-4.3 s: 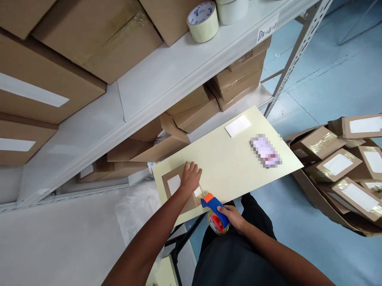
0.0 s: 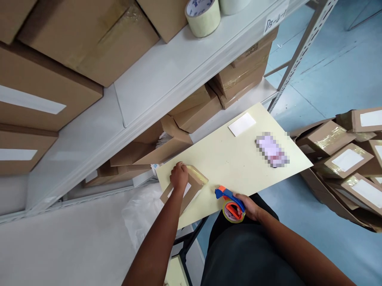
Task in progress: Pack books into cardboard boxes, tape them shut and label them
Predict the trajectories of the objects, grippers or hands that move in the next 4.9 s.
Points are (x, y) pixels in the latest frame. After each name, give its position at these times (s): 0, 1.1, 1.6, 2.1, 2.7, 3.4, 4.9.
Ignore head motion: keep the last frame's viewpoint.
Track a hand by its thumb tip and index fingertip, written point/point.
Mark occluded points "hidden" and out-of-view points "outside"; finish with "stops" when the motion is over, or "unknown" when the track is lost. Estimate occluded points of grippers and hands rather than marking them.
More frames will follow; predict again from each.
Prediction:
small taped cardboard box: (184, 188) (190, 184) (192, 184) (182, 191) (189, 192) (187, 196) hidden
orange and blue tape dispenser: (231, 204) (230, 213) (204, 231) (231, 167) (226, 162) (224, 166) (230, 154)
left hand: (182, 166)/(182, 163) (186, 158)/(187, 157) (186, 161)/(187, 160) (153, 192)/(155, 186) (166, 212)/(167, 205) (166, 214)/(171, 203) unknown
right hand: (233, 194)/(229, 199) (231, 202)/(228, 209) (202, 226)/(213, 229) (238, 172)/(238, 168) (224, 172)/(226, 161) (197, 199)/(207, 181) (236, 159)/(230, 153)

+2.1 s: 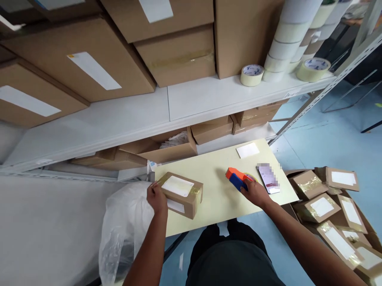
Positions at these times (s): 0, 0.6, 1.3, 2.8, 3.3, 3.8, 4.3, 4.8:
small taped cardboard box: (180, 195) (158, 211) (147, 222) hidden hidden (234, 146) stops
orange and blue tape dispenser: (238, 180) (236, 174) (233, 178) (234, 171) (215, 89) (210, 89) stops
left hand: (155, 186)/(158, 181) (159, 211)/(160, 205) (160, 212)/(165, 203) unknown
right hand: (241, 188)/(241, 184) (229, 184)/(232, 175) (200, 202)/(209, 190) (238, 177)/(233, 170) (220, 97)/(215, 90) (230, 96)/(225, 90) (247, 156)/(248, 148) (257, 154)/(254, 144)

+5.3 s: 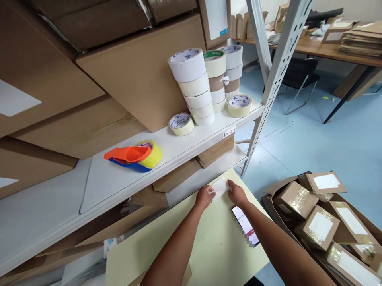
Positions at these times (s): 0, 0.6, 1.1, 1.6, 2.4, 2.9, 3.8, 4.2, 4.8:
white adhesive label: (218, 188) (212, 194) (196, 198) (201, 202) (204, 203) (185, 214) outside outside outside
left hand: (213, 193)/(214, 193) (206, 193)/(206, 196) (189, 201)/(189, 199) (195, 203)/(194, 204) (192, 208)/(195, 215) (174, 215)/(176, 222) outside outside outside
right hand: (230, 192)/(228, 180) (220, 188)/(215, 175) (211, 205)/(206, 194) (219, 203)/(208, 190) (209, 187)/(211, 180) (210, 187)/(211, 180) outside outside outside

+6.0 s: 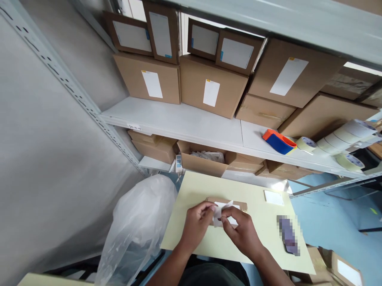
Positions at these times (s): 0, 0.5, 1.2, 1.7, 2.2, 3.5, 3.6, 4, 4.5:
white adhesive label: (218, 214) (162, 199) (203, 204) (234, 224) (229, 212) stops
label backing paper: (227, 207) (222, 168) hidden hidden hidden hidden hidden hidden hidden
left hand: (212, 206)/(216, 208) (159, 205)/(156, 209) (204, 212)/(209, 213) (221, 226)/(222, 219) (209, 222)/(212, 212) (218, 222)/(220, 209) (218, 221)/(220, 208) (216, 220)/(216, 200) (215, 222)/(219, 205)
right hand: (224, 218)/(221, 220) (227, 166)/(226, 166) (221, 194)/(219, 198) (250, 225)/(250, 230) (241, 211)/(242, 215) (240, 213)/(239, 215) (240, 213)/(239, 213) (238, 212)/(237, 211) (227, 222)/(224, 209)

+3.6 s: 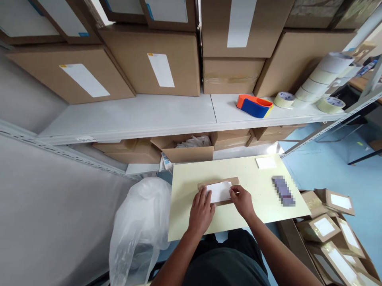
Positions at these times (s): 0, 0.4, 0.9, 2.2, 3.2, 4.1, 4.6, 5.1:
small taped cardboard box: (218, 192) (218, 192) (218, 192) (218, 192) (218, 192) (218, 192) (228, 185) (314, 224)
white adhesive label: (218, 191) (218, 192) (218, 192) (219, 188) (219, 188) (219, 188) (229, 188) (319, 232)
left hand: (212, 203)/(211, 191) (211, 202)/(205, 185) (210, 204)/(209, 189) (221, 205)/(223, 187) (215, 211)/(220, 194) (212, 203)/(213, 193) unknown
right hand: (231, 190)/(230, 190) (228, 190)/(227, 189) (219, 202)/(215, 191) (219, 207)/(221, 187) (222, 211)/(220, 193) (219, 204)/(213, 189) (230, 207)/(239, 185) outside

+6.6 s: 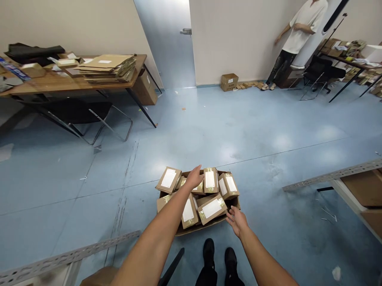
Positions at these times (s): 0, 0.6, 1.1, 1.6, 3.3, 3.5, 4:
left hand: (203, 174)/(201, 164) (212, 227)/(211, 210) outside unknown
right hand: (231, 203)/(229, 206) (234, 217)/(231, 214) outside outside unknown

